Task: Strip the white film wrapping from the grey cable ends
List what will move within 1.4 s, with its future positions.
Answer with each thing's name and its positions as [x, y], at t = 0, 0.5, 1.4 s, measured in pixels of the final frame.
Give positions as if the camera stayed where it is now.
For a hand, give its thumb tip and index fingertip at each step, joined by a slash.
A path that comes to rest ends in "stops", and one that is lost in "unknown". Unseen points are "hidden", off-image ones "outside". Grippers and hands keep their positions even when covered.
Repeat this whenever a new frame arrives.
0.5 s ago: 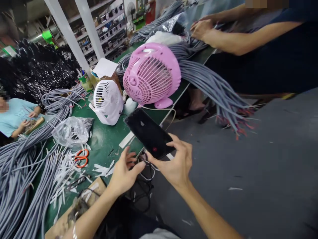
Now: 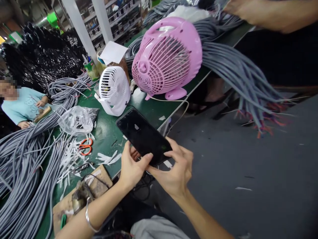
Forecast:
black smartphone: [144, 137] [133, 146] [117, 154]
left hand: [155, 153]/[140, 140] [120, 140]/[122, 143] [108, 146]/[111, 151]
right hand: [146, 154]/[162, 153] [134, 162]/[149, 160] [125, 160]/[123, 146]

